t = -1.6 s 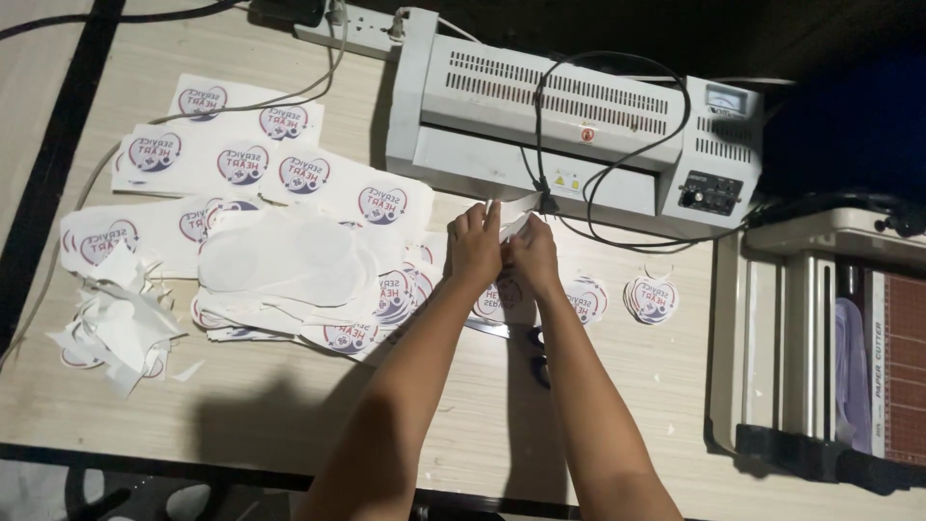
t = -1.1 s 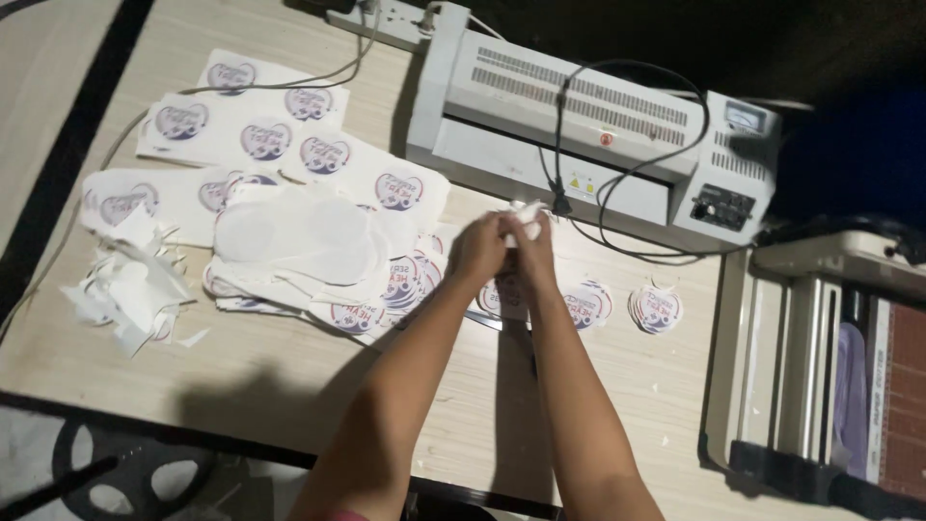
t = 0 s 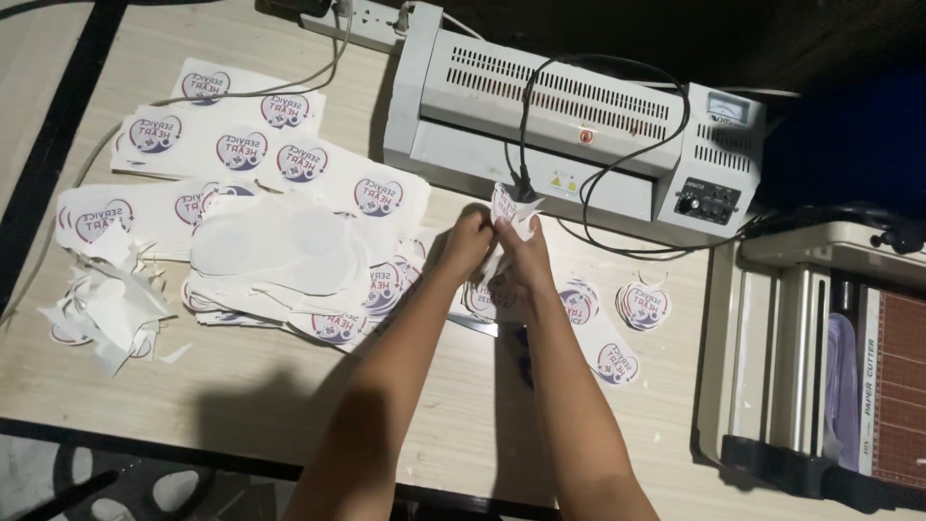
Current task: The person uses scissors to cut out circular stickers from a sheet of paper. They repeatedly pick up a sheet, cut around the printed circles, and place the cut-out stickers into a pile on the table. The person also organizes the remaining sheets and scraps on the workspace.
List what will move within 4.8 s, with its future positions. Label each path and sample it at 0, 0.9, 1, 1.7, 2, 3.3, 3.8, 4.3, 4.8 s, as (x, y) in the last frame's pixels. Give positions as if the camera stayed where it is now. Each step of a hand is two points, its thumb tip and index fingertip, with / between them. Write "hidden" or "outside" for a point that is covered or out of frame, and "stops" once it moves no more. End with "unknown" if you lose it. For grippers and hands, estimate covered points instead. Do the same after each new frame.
handful of white paper offcuts: (509, 217) (656, 376) (648, 360) (593, 287) (631, 254) (566, 285) (560, 287) (253, 284) hidden
crumpled heap of white paper scraps: (110, 304) (110, 304) (110, 304) (110, 304) (110, 304) (110, 304) (110, 304) (110, 304) (135, 273)
trimmed strip of heart stickers: (605, 352) (605, 352) (605, 333) (562, 300) (513, 290) stops
left hand: (492, 225)/(497, 222) (509, 239)/(515, 238) (518, 254)/(522, 244) (549, 298)/(571, 270) (474, 240)/(503, 221) (522, 281)/(529, 264) (524, 300)/(525, 284) (224, 311)/(199, 279) (138, 278)/(143, 273)
right hand: (501, 221)/(508, 209) (638, 366)/(655, 355) (630, 358)/(652, 347) (589, 298)/(596, 267) (619, 262)/(634, 239) (564, 267)/(574, 257) (590, 247)/(579, 260) (279, 228)/(262, 241) (151, 269)/(156, 248)

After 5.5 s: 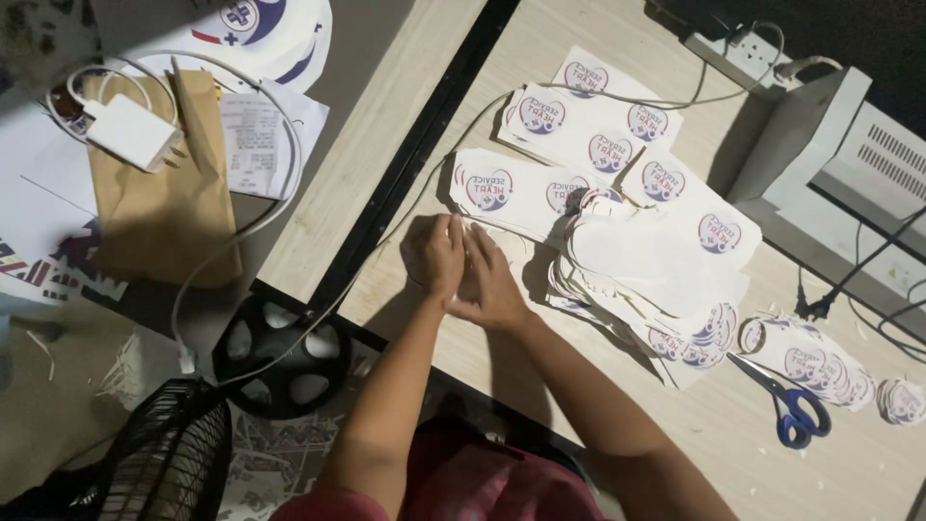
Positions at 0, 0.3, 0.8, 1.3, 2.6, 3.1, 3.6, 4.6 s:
crumpled heap of white paper scraps: (463, 260) (467, 262) (467, 263) (477, 240) (454, 237) (438, 238) (446, 248) (470, 263)
left hand: (457, 219)/(458, 222) (452, 225)/(463, 229) (421, 241)/(420, 229) (460, 287)/(417, 233) (429, 227)/(448, 236) (423, 231)/(429, 224) (428, 230)/(429, 230) (615, 280)/(613, 256)
right hand: (447, 303)/(475, 235) (443, 299)/(474, 231) (486, 260)/(492, 232) (521, 218)/(513, 211) (461, 242)/(465, 249) (459, 242)/(455, 226) (460, 251)/(462, 239) (629, 335)/(669, 302)

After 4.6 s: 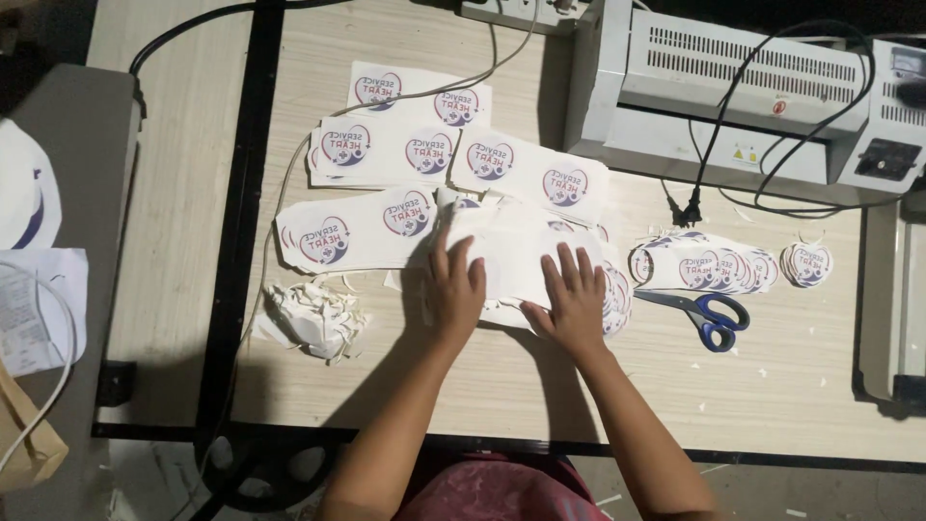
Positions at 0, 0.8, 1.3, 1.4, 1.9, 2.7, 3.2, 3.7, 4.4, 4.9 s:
bunch of oblong sticker sheets: (517, 258) (526, 261) (521, 254) (526, 252) (540, 227) (526, 253) (519, 239) (522, 254) stops
left hand: (480, 261)/(468, 240) (459, 264)/(454, 251) (469, 251)/(462, 236) (478, 245)/(469, 231) (483, 243)/(479, 217) (473, 259)/(471, 247) (475, 247)/(469, 224) (443, 254)/(442, 243) (483, 259)/(483, 244) (464, 253)/(463, 237)
right hand: (524, 302)/(546, 257) (510, 308)/(531, 254) (501, 299)/(528, 246) (497, 300)/(524, 248) (549, 239)/(545, 247) (572, 259)/(567, 237) (571, 252)/(561, 247) (519, 287)/(530, 264) (538, 275)/(533, 261) (577, 259)/(577, 244)

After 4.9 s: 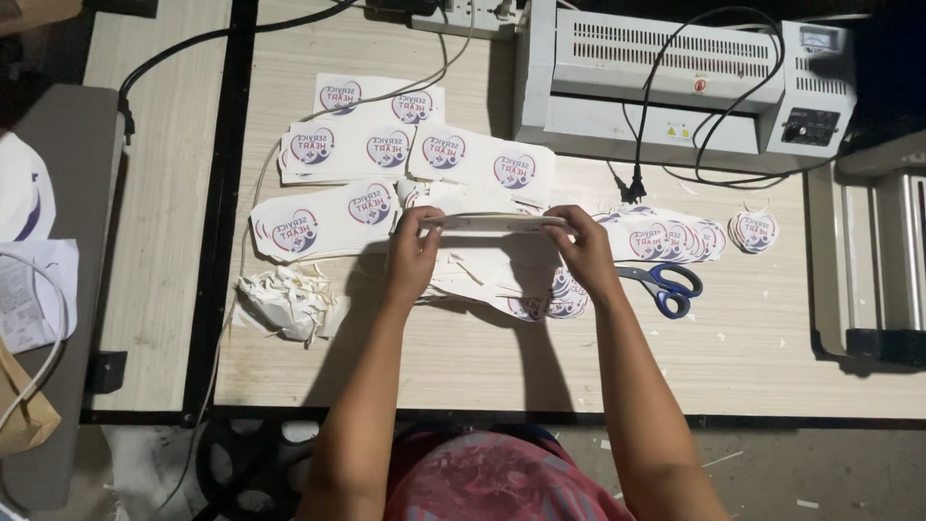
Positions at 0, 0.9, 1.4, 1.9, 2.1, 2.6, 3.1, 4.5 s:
bunch of oblong sticker sheets: (495, 223) (601, 211) (518, 208) (491, 223) (491, 231) (523, 229) (511, 255) (574, 193)
bunch of squarish sticker sheets: hidden hidden hidden hidden hidden (476, 216) (458, 204) (484, 224)
left hand: (440, 231)/(438, 215) (502, 280)/(510, 213) (466, 257)/(471, 254) (455, 228)/(469, 220) (446, 225)/(465, 213) (449, 207)/(446, 200) (440, 230)/(447, 233) (450, 247)/(474, 228)
right hand: (547, 231)/(546, 216) (617, 252)/(616, 239) (563, 242)/(553, 222) (531, 257)/(524, 227) (533, 247)/(523, 225) (556, 231)/(548, 210) (522, 243)/(519, 225) (589, 235)/(593, 226)

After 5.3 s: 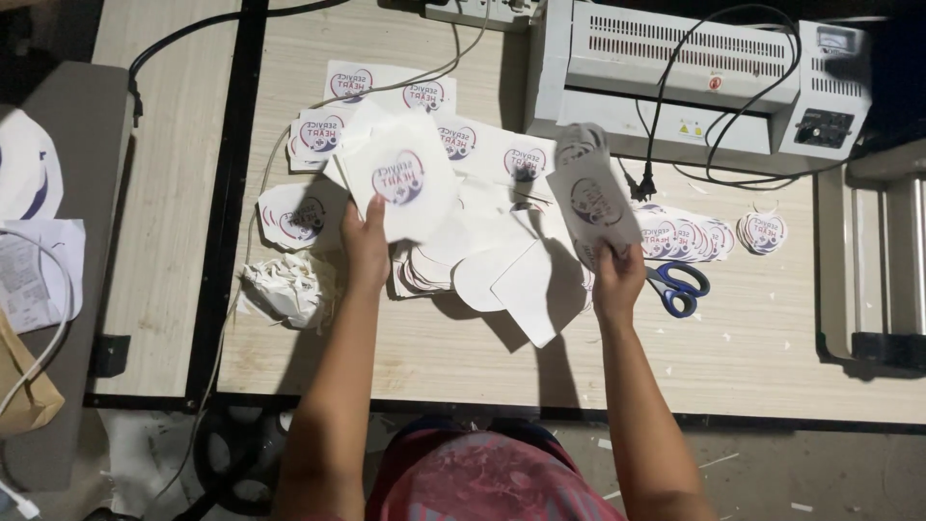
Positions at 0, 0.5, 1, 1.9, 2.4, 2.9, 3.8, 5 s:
bunch of oblong sticker sheets: (595, 197) (631, 240) (605, 245) (512, 250) (508, 248) (489, 237) (607, 130) (488, 239)
bunch of squarish sticker sheets: (396, 177) (521, 272) (528, 263) (347, 209) (342, 213) (337, 221) (489, 250) (490, 304)
left hand: (378, 198)/(376, 189) (493, 273)/(485, 263) (506, 263)/(493, 246) (333, 230)/(328, 213) (330, 233)/(326, 218) (327, 241)/(324, 226) (470, 248)/(462, 229) (455, 247)/(468, 230)
right hand: (600, 244)/(608, 232) (625, 280)/(638, 270) (596, 276)/(605, 266) (552, 295)/(528, 275) (532, 306)/(515, 248) (518, 262)/(514, 237) (621, 175)/(618, 166) (504, 244)/(503, 223)

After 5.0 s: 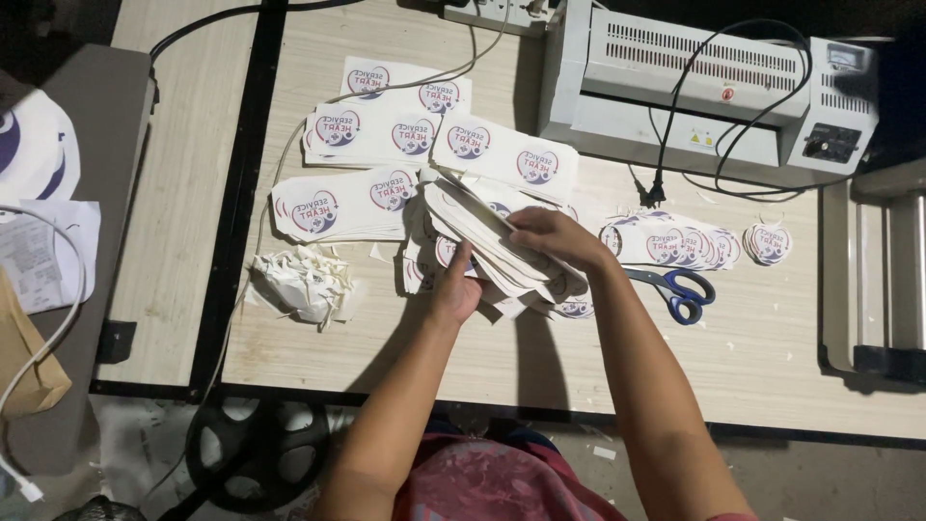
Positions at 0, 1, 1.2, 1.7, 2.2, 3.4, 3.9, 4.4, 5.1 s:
bunch of oblong sticker sheets: (495, 236) (507, 198) (492, 213) (567, 154) (494, 195) hidden hidden hidden hidden
bunch of two-logo sticker sheets: (470, 249) (479, 239) (475, 240) (456, 210) (397, 199) (493, 222) (497, 226) (500, 232) (504, 237)
left hand: (461, 243)/(474, 226) (475, 246)/(476, 232) (477, 246)/(475, 232) (437, 243)/(440, 231) (378, 232)/(379, 204) (439, 244)/(431, 195) (444, 204)/(432, 197) (452, 212)/(449, 194) (469, 221)/(446, 193)
right hand: (513, 241)/(510, 220) (532, 214)/(526, 212) (508, 241)/(504, 217) (602, 193)/(594, 176) (521, 218)/(517, 176) (556, 248)/(558, 232) (554, 257)/(552, 226) (541, 259)/(552, 227) (560, 241)/(566, 214)

